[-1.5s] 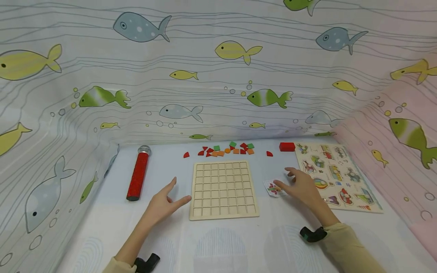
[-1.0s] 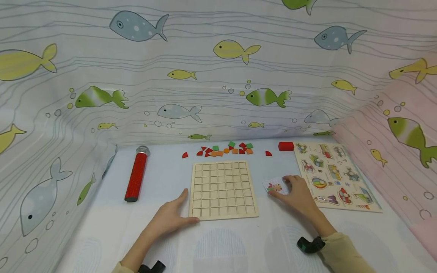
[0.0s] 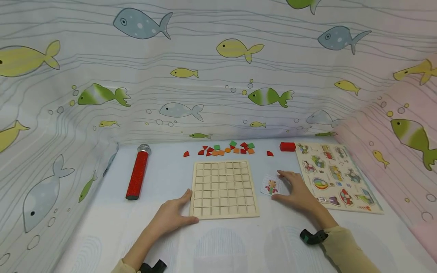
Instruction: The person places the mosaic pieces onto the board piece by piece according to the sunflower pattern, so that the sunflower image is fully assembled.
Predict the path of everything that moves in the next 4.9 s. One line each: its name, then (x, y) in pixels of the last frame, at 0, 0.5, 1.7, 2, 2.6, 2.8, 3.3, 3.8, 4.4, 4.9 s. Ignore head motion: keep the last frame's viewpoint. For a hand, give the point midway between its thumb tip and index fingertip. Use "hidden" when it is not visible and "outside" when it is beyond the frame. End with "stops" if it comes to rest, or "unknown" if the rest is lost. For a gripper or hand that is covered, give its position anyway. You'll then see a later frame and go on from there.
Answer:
orange square mosaic tile: (237, 151) (237, 151) (237, 151) (236, 151) (236, 151) (236, 151) (236, 151) (232, 150) (224, 164) (222, 172)
right hand: (270, 185) (270, 183) (238, 150) (232, 150) (231, 151) (232, 151) (232, 150) (228, 151) (219, 164) (218, 172)

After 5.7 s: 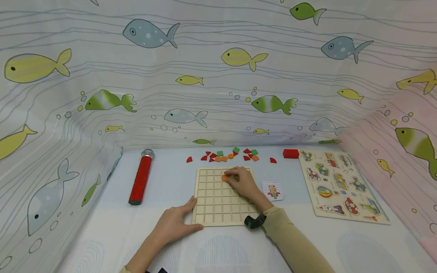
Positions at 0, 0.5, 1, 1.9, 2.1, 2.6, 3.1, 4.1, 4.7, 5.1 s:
red triangle mosaic tile: (235, 154) (235, 154) (235, 154) (236, 154) (236, 154) (236, 153) (222, 164) (218, 179) stops
right hand: (221, 177) (220, 176) (228, 162) (231, 155) (230, 155) (231, 154) (218, 165) (214, 176) stops

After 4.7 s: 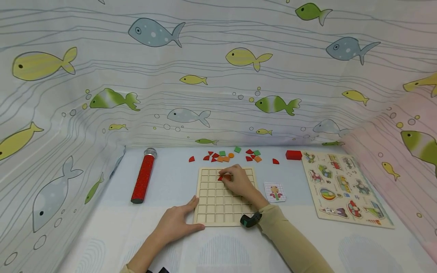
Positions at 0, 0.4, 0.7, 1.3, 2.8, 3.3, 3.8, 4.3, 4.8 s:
red triangle mosaic tile: (253, 155) (253, 155) (253, 155) (253, 155) (253, 155) (253, 156) (254, 155) (252, 154) (235, 174)
right hand: (216, 177) (216, 177) (216, 177) (219, 174) (250, 155) (249, 157) (248, 158) (247, 156) (231, 174)

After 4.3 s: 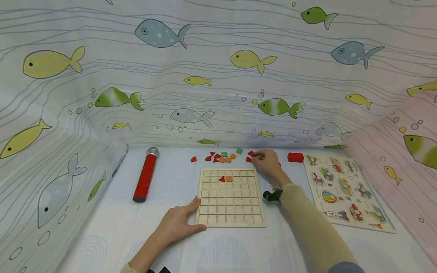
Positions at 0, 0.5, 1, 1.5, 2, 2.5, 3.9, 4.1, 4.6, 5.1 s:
red triangle mosaic tile: (254, 155) (237, 175) (237, 179) stops
orange round mosaic tile: (234, 156) (234, 156) (234, 156) (234, 156) (234, 156) (234, 156) (233, 156) (233, 157) (235, 157) (234, 169)
right hand: (249, 157) (233, 175) (232, 178) (231, 178) (231, 177) (232, 173) (229, 156) (229, 156) (231, 157) (230, 170)

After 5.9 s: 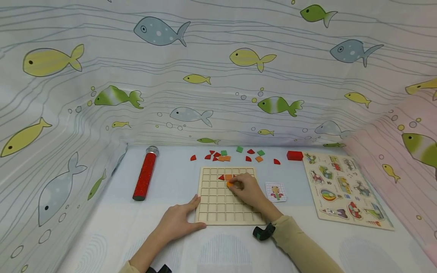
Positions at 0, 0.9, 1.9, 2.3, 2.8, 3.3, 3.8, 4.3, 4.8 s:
right hand: (225, 186) (225, 185) (223, 185) (224, 185) (223, 178) (223, 178) (225, 176) (238, 164) (256, 157)

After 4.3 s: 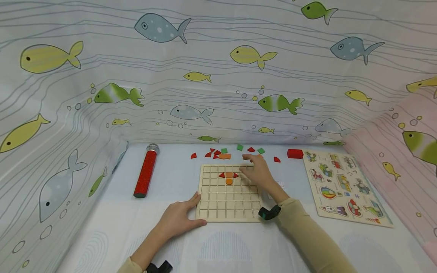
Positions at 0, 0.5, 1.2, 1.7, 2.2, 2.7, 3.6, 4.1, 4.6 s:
orange square mosaic tile: (259, 157) (259, 157) (260, 156) (260, 156) (248, 158) (222, 176) (221, 181) stops
right hand: (238, 162) (257, 155) (257, 157) (258, 156) (245, 159) (218, 179) (218, 184) stops

